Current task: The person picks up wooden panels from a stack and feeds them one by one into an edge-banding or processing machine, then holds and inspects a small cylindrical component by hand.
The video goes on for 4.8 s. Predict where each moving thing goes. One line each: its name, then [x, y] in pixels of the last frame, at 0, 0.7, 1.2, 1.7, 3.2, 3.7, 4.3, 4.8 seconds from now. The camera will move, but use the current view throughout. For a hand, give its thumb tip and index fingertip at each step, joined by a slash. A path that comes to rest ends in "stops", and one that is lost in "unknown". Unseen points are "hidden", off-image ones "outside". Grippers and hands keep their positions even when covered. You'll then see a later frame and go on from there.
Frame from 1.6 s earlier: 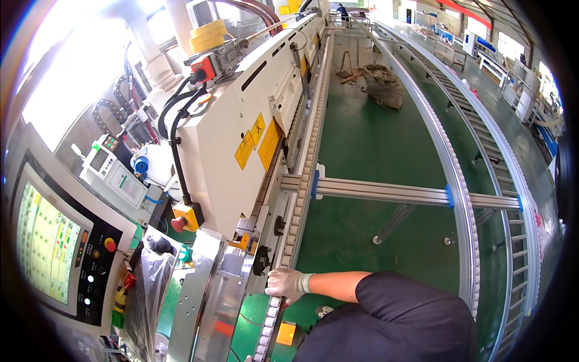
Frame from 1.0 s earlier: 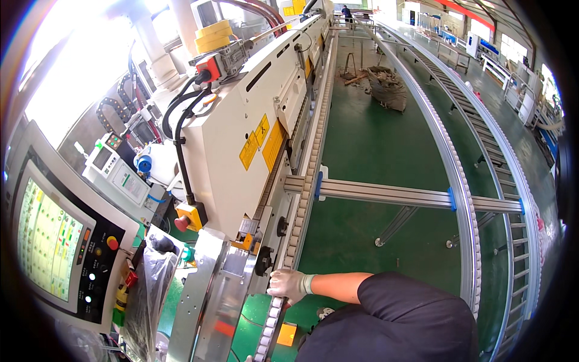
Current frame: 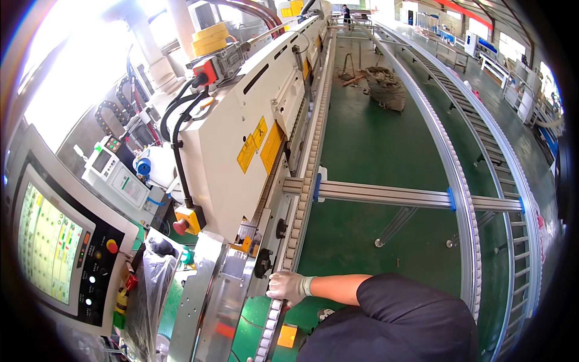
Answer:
left hand: [267, 361]/[251, 359] [267, 361]/[251, 359] [269, 361]/[252, 360] [268, 360]/[249, 359] outside outside outside outside
right hand: [287, 308]/[274, 294] [289, 306]/[275, 294] [288, 306]/[275, 294] [283, 303]/[271, 292] outside outside outside [274, 314]/[266, 312]

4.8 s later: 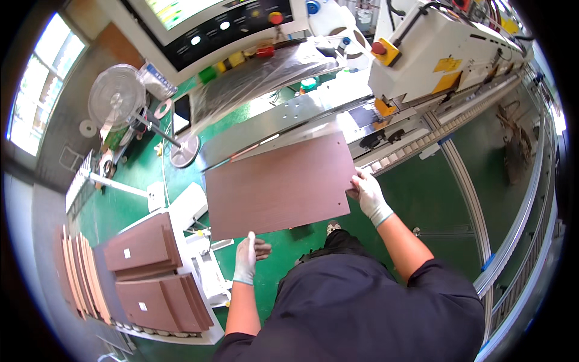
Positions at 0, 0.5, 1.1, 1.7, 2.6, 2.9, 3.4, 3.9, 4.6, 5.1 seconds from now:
short brown notched wooden panel: [279, 186] [309, 151] [343, 132] [384, 128] [440, 111] [442, 101] stops
short brown notched wooden panel with label: [145, 305] [145, 305] [145, 305] [145, 305] [145, 305] [145, 305] [145, 305] [153, 304] [178, 310] [203, 298]
left hand: [246, 231]/[255, 234] [260, 230]/[236, 201] [298, 217]/[273, 188] [330, 188]/[324, 161] [328, 199]/[323, 185] [335, 198]/[326, 183] [244, 232]/[242, 231] [182, 331]/[188, 326] [218, 328]/[226, 322] [215, 332]/[218, 324]
right hand: [354, 178]/[347, 171] [357, 161]/[358, 147] [353, 168]/[355, 154] [389, 140]/[395, 131] [397, 134]/[402, 129] [361, 151]/[361, 146] [342, 168]/[345, 167] [314, 170]/[321, 170] [252, 281]/[251, 280] [241, 271]/[242, 269]

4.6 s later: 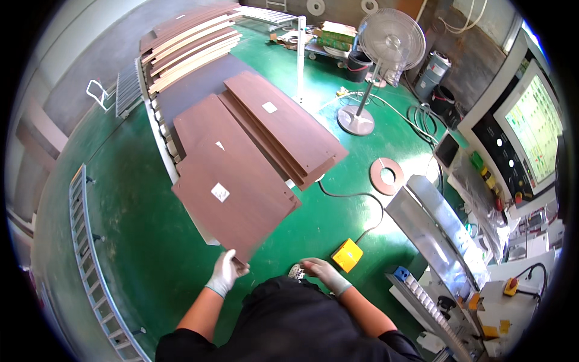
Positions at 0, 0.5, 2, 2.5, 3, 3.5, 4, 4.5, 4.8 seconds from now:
short brown notched wooden panel with label: [233, 195] [287, 230] [434, 272] [448, 273] [463, 292] [488, 303] [488, 300] [479, 324] [492, 314]
left hand: [232, 245]/[241, 250] [227, 245]/[234, 243] [366, 200]/[365, 207] [391, 210]/[386, 217] [411, 239]/[402, 244] [434, 275]/[425, 282] [420, 241]/[423, 226] [424, 245]/[427, 234] [424, 247]/[427, 236]
right hand: [309, 265]/[304, 261] [332, 259]/[326, 255] [414, 279]/[420, 276] [425, 282]/[433, 278] [438, 299]/[446, 295] [454, 321]/[460, 319] [451, 321]/[454, 320] [456, 339]/[458, 339] [444, 323]/[444, 323]

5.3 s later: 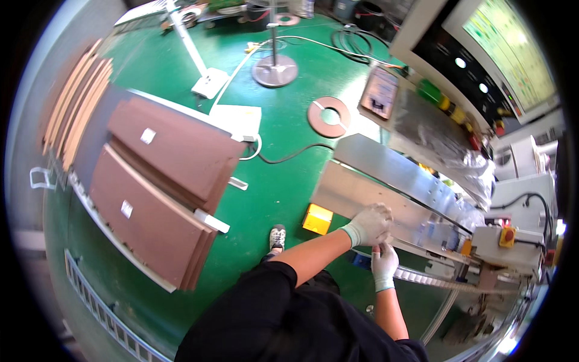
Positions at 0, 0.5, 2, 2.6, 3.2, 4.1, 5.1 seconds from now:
long brown wooden panel with label: [143, 217] [143, 216] [236, 226] [366, 237] [410, 244] [442, 253] [472, 265]
left hand: [386, 232]/[388, 222] [166, 239]/[147, 238] [156, 227]/[168, 212] [251, 212]/[263, 207] [273, 203]/[282, 201] [321, 207]/[308, 207] [359, 256]/[356, 254]
right hand: [376, 245]/[379, 243] [319, 232]/[318, 229] [340, 267]/[333, 249] [408, 274]/[407, 272] [413, 260]/[418, 256] [437, 267]/[441, 262] [438, 270]/[441, 266]

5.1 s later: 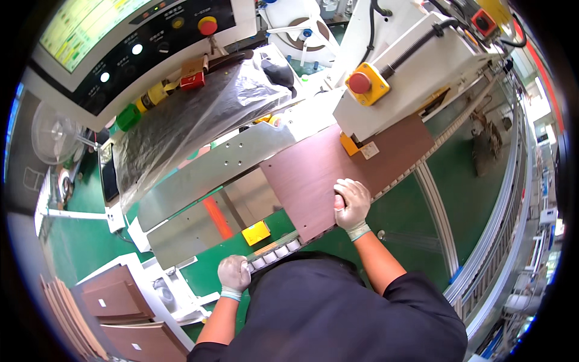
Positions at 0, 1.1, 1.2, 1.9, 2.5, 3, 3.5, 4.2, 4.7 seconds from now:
long brown wooden panel with label: [348, 167] [439, 157] [439, 157] [439, 157] [439, 157] [439, 157] [439, 157] [439, 157] hidden
long brown wooden panel with label: [145, 344] [145, 344] [145, 344] outside outside outside [191, 346] [253, 256] [252, 222]
left hand: [245, 263]/[244, 262] [226, 270]/[219, 257] [201, 287]/[192, 276] [190, 351]/[194, 349] [222, 345]/[231, 337] [191, 356]/[199, 348] [196, 338]/[198, 328] [195, 282]/[202, 275] [145, 288]/[149, 280]
right hand: [339, 194]/[338, 187] [283, 232]/[285, 230] [274, 240]/[273, 237] [248, 240]/[246, 233] [224, 335]/[225, 329] [251, 318]/[250, 310] [291, 267]/[292, 260] [303, 234]/[304, 225] [305, 223]/[305, 210]

